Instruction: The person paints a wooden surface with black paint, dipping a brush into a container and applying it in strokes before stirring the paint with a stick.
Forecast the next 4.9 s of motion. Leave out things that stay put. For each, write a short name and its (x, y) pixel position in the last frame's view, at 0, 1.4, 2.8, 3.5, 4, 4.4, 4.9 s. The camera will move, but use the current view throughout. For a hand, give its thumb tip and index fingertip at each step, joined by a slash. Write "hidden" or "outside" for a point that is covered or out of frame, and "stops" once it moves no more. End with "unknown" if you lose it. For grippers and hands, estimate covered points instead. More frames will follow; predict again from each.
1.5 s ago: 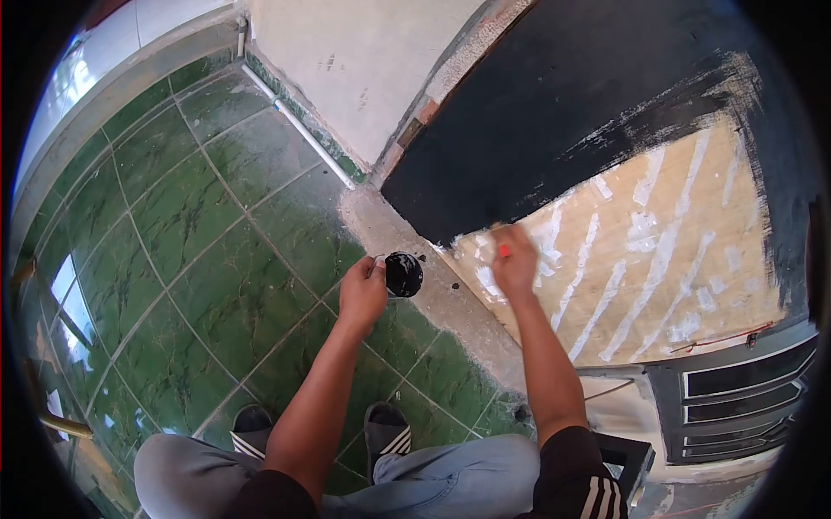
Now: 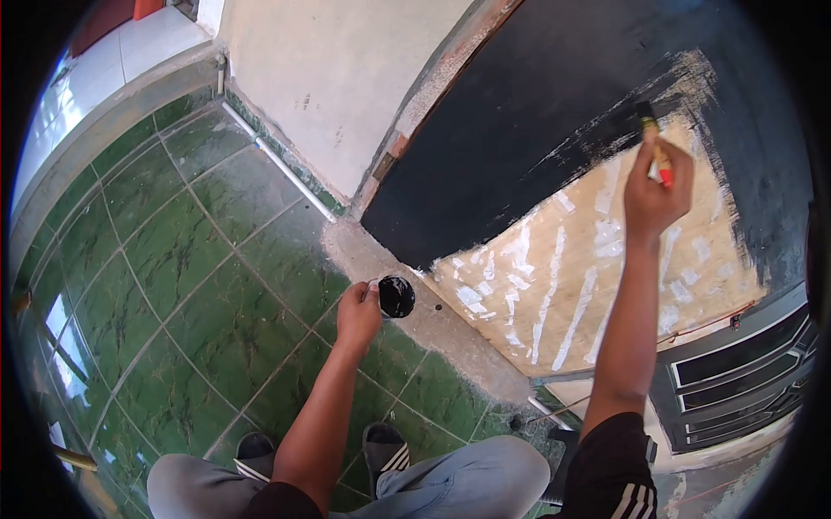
paintbrush with red-tipped handle: (654, 141) (632, 116) (585, 170) (479, 238) (601, 185) (495, 229) (557, 176)
right hand: (647, 133)/(653, 136) (624, 107)/(627, 111) (575, 162)/(576, 169) (478, 251)/(470, 241) (597, 182)/(594, 171) (495, 232)/(489, 228) (547, 191)/(546, 187)

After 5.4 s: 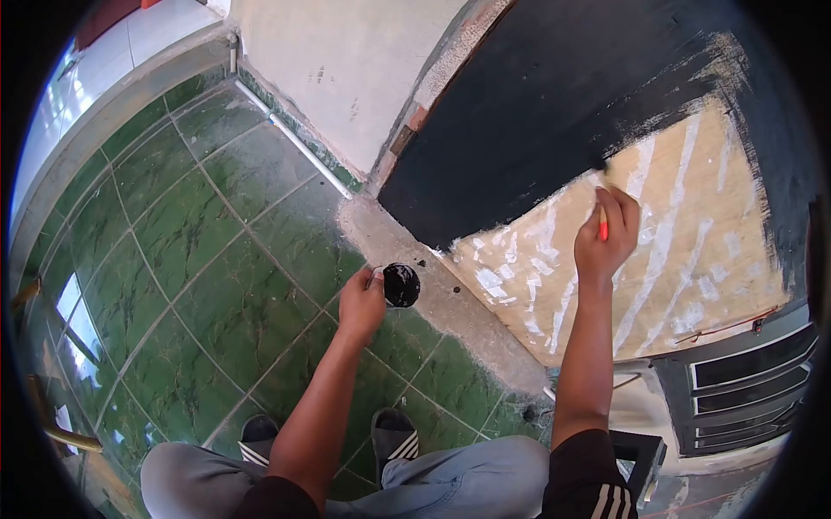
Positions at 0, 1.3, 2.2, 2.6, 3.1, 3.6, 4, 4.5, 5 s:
small can of black paint: (399, 285) (397, 292) (392, 295) (399, 300) (419, 301) (406, 336) (407, 336) (403, 370) (403, 392)
paintbrush with red-tipped handle: (602, 197) (537, 207) (578, 208) (554, 207) (605, 156) hidden (598, 178) (607, 175) (526, 361)
left hand: (377, 272)/(378, 281) (376, 280)/(379, 289) (374, 284)/(372, 283) (378, 287)/(378, 288) (400, 284)/(401, 290) (392, 313)/(393, 325) (391, 316)/(392, 325) (382, 356)/(388, 359) (384, 383)/(386, 380)
right hand: (592, 209)/(593, 188) (532, 207)/(527, 200) (569, 220)/(567, 201) (555, 211)/(548, 201) (595, 173)/(596, 164) unknown

